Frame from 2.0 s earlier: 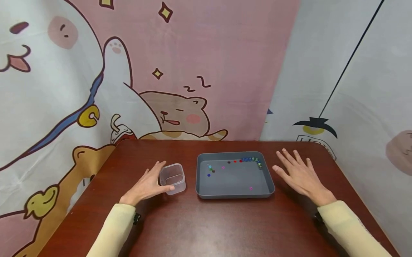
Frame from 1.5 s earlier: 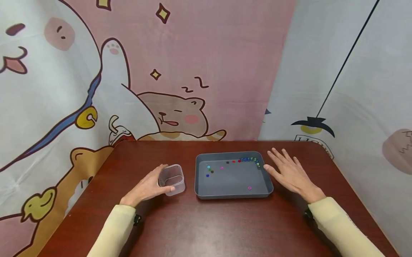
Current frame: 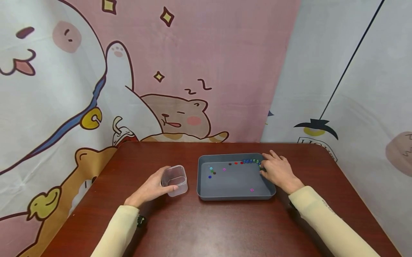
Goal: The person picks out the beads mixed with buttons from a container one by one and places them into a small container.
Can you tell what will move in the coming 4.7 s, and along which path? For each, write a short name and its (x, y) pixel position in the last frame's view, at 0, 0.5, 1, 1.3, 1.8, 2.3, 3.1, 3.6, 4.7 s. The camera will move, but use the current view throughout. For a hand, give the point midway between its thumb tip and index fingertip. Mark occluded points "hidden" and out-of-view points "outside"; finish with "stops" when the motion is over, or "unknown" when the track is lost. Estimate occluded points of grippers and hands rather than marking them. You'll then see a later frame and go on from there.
green bead: (261, 168) (260, 168) (259, 165) (250, 159) (231, 158) (206, 162) (179, 172) (180, 174) (177, 179)
right hand: (266, 172) (266, 171) (265, 167) (257, 160) (236, 160) (210, 163) (183, 173) (184, 175) (219, 162)

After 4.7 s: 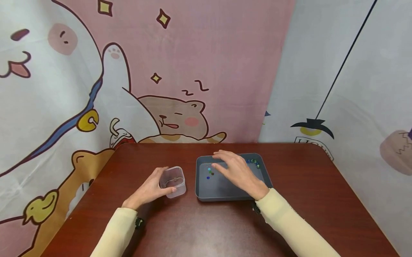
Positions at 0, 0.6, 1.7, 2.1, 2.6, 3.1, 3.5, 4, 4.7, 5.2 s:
right hand: (216, 162) (241, 159) (246, 164) (245, 165) (246, 165) (246, 165) (247, 167) (247, 169) (249, 165) (250, 164)

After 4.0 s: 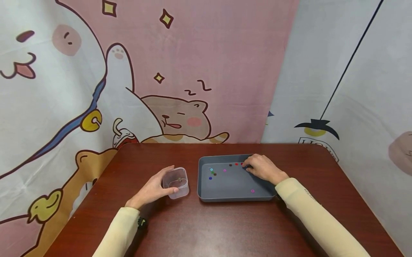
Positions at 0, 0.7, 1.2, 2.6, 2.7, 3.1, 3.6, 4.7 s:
light blue bead: (245, 166) (246, 164) (247, 162) (219, 168) (215, 169) (197, 174) (188, 172) (180, 176)
right hand: (249, 169) (252, 165) (253, 164) (224, 170) (220, 171) (202, 175) (192, 174) (184, 178)

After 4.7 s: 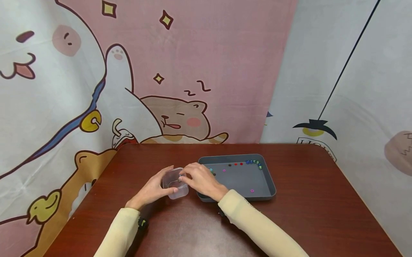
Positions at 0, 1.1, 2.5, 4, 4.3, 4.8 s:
right hand: (184, 178) (187, 175) (241, 164) (252, 163) stops

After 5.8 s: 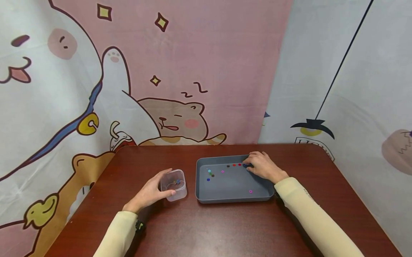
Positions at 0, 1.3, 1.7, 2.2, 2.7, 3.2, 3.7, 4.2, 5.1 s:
dark blue bead: (245, 166) (246, 164) (248, 164) (248, 163) (246, 162) (237, 164) (220, 167) (205, 167) (184, 170)
right hand: (250, 167) (251, 165) (253, 165) (254, 163) (251, 163) (242, 166) (225, 167) (209, 168) (188, 171)

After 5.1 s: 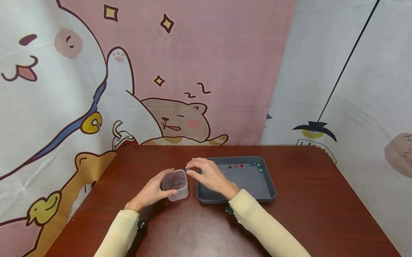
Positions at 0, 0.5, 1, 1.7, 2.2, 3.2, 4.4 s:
dark blue bead: (186, 170) (182, 174) (182, 178) (183, 184) stops
right hand: (191, 171) (186, 176) (186, 179) (189, 175) (204, 169) (246, 165) (257, 165)

